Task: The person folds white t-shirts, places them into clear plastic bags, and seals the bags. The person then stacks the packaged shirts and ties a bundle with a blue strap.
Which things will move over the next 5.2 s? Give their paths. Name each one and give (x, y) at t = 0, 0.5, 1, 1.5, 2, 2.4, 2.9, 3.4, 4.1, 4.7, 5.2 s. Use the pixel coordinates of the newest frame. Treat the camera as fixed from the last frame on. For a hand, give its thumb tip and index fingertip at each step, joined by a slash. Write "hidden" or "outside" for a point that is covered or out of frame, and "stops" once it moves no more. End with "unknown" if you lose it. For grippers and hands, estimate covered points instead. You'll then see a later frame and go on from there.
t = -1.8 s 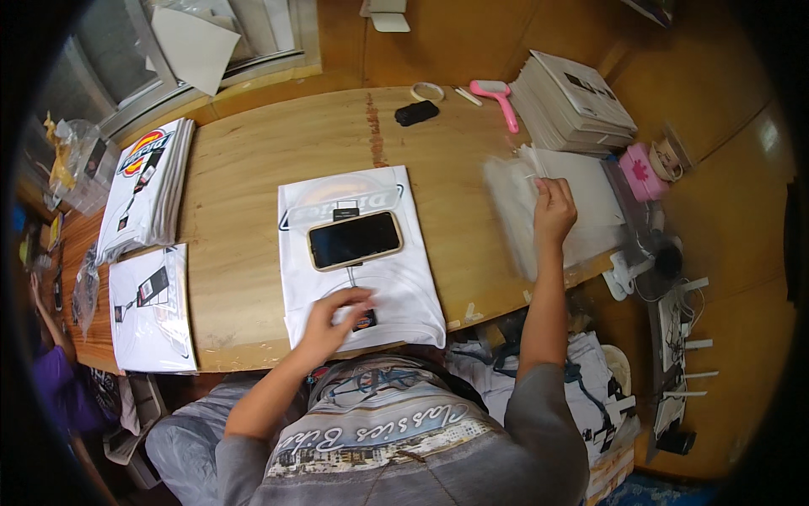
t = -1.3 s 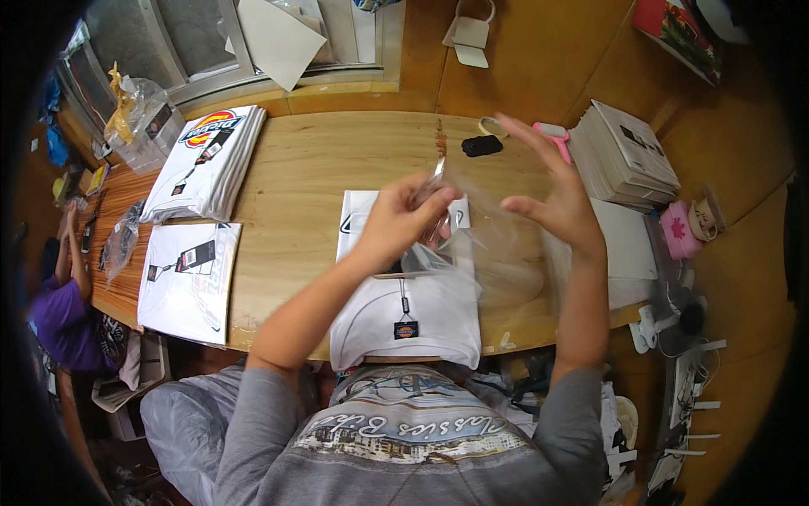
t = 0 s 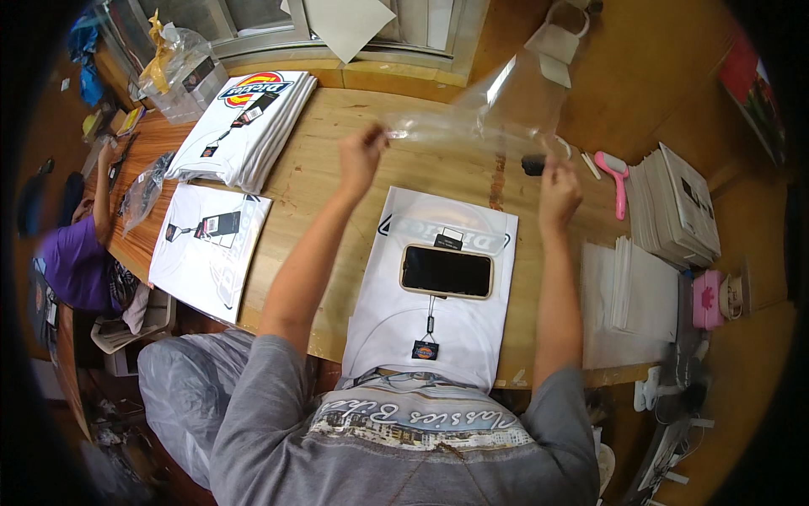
folded white t-shirt with tissue-covered logo: (434, 293) (434, 293) (434, 293) (434, 293) (434, 293) (434, 293) (414, 286) (397, 315) (462, 125) (429, 206) (429, 206)
clear plastic bag: (493, 111) (456, 158) (449, 198) (445, 193) (444, 212) (432, 230) (415, 287) (398, 316) (461, 125) (422, 212) (427, 209)
black smartphone in beige case: (446, 272) (446, 272) (446, 272) (444, 281) (567, 289) stops
left hand: (384, 136)/(384, 132) (386, 182)/(386, 178) (368, 244)/(368, 241) (371, 241)/(368, 241) (371, 240)/(369, 243) (353, 284)/(354, 287) (338, 379)/(337, 381) (434, 263)/(439, 242) (375, 19)/(376, 9) (341, 270)/(336, 253) (341, 254)/(333, 231)
right hand: (550, 161)/(553, 152) (517, 208)/(522, 202) (515, 278)/(512, 270) (461, 309)/(455, 269) (524, 280)/(535, 257) (509, 301)/(511, 300) (488, 372)/(490, 372) (513, 359)/(516, 344) (591, 119)/(597, 104) (485, 283)/(481, 276) (346, 280)/(353, 274)

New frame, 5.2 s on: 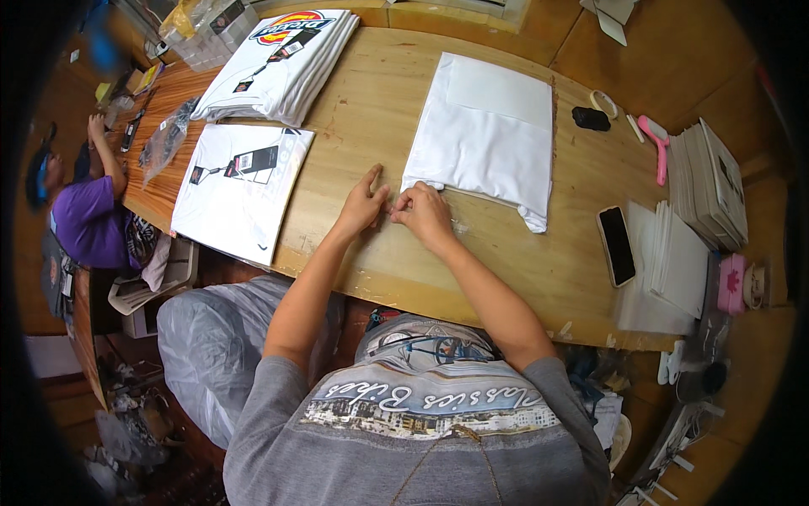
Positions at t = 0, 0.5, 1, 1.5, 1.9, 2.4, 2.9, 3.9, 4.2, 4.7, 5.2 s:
folded white t-shirt with tissue-covered logo: (487, 137) (487, 137) (487, 137) (487, 137) (491, 151) (487, 155) (491, 151) (564, 160) (503, 231) (490, 229) (487, 231)
clear plastic bag: (483, 147) (486, 153) (489, 163) (489, 158) (490, 158) (487, 155) (491, 151) (564, 160) (503, 231) (490, 229) (487, 231)
left hand: (389, 190)/(380, 166) (396, 202)/(386, 183) (386, 230)/(399, 215) (393, 235)/(396, 225) (407, 222)/(404, 215) (406, 179)/(398, 186) (394, 186)/(397, 177) (429, 90)/(409, 86) (447, 122)/(426, 120) (493, 185)/(493, 158) (456, 163)/(430, 145)
right hand: (394, 217)/(402, 211) (427, 251)/(436, 248) (605, 355)/(608, 347) (551, 265)/(553, 261) (547, 247)/(548, 245) (558, 204)/(559, 206) (558, 214)/(560, 199) (658, 197)/(683, 186) (581, 165)/(591, 152) (500, 180)/(516, 159) (517, 174)/(521, 160)

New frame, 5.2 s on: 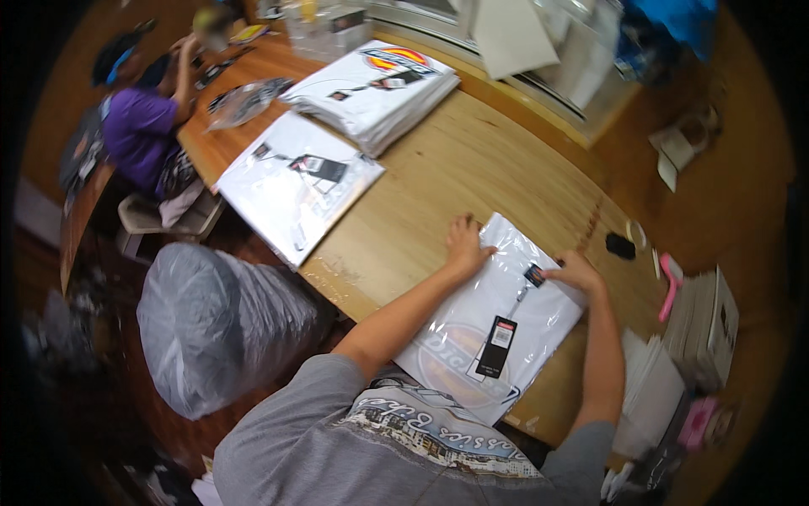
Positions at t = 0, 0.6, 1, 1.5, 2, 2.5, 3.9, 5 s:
folded white t-shirt with tissue-covered logo: (496, 316) (283, 169) (293, 186) stops
clear plastic bag: (496, 316) (283, 169) (293, 186) stops
folded white t-shirt with colorful logo: (373, 86) (373, 86) (373, 86) (367, 87) (363, 92) (371, 86) (504, 321) (509, 322)
left hand: (491, 248)/(476, 224) (236, 195)/(209, 180) (264, 182)/(251, 166) (305, 96)/(293, 99) (306, 97)/(291, 102) (315, 83)/(307, 78) (472, 280)/(471, 270) (411, 334)/(415, 300)
right hand: (539, 276)/(546, 265) (356, 194)/(367, 172) (386, 164)/(389, 167) (374, 123)/(392, 123) (378, 121)/(379, 120) (407, 133)/(412, 121) (557, 339)/(561, 331) (531, 393)/(552, 379)

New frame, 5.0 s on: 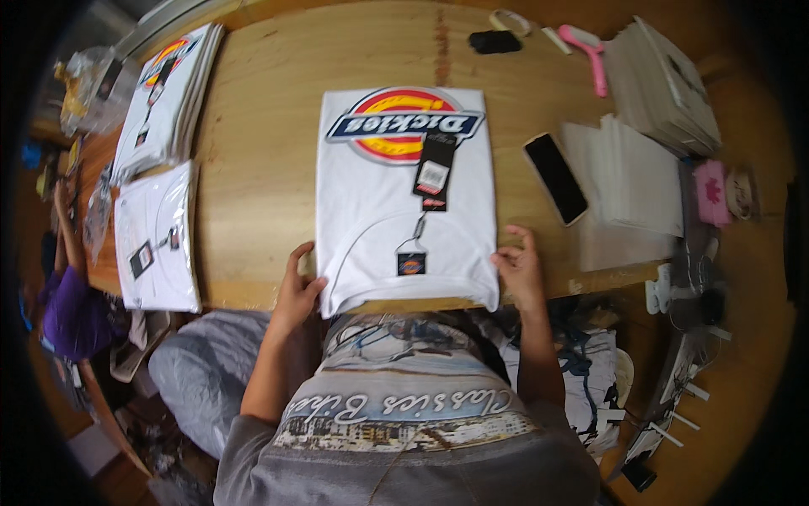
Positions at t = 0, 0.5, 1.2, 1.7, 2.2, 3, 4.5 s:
pink lint roller: (587, 49) (579, 42) (595, 39) (467, 177) (434, 237) (422, 101) (597, 64)
left hand: (323, 281)/(304, 246) (425, 184)/(420, 140) (423, 182)/(428, 173) (458, 335)/(463, 320) (458, 329)/(460, 318) (469, 310)/(472, 297) (427, 193)/(402, 153)
right hand: (494, 256)/(508, 227) (586, 59)/(586, 49) (581, 81)/(576, 75) (502, 121)/(498, 114) (441, 167)/(440, 167) (470, 119)/(464, 108) (628, 149)/(632, 149)

